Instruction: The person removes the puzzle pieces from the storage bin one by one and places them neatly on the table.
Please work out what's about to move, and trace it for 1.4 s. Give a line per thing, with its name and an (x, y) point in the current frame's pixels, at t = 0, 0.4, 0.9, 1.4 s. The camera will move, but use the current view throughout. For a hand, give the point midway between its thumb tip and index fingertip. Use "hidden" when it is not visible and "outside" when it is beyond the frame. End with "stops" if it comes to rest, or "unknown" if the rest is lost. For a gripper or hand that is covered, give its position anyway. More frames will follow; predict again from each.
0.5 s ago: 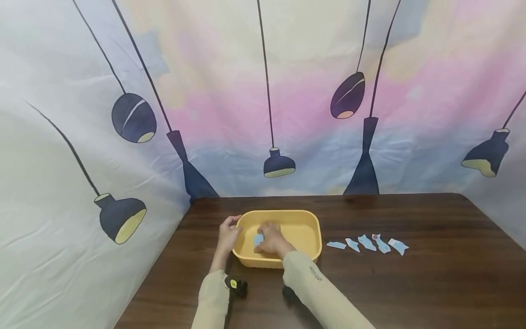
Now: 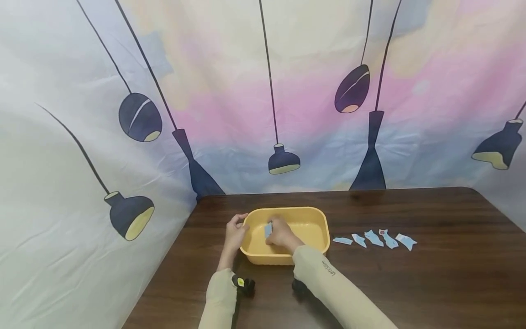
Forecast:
light blue puzzle piece: (269, 229) (289, 215) (372, 215) (400, 220)
right hand: (260, 234) (284, 224) (359, 221) (389, 229)

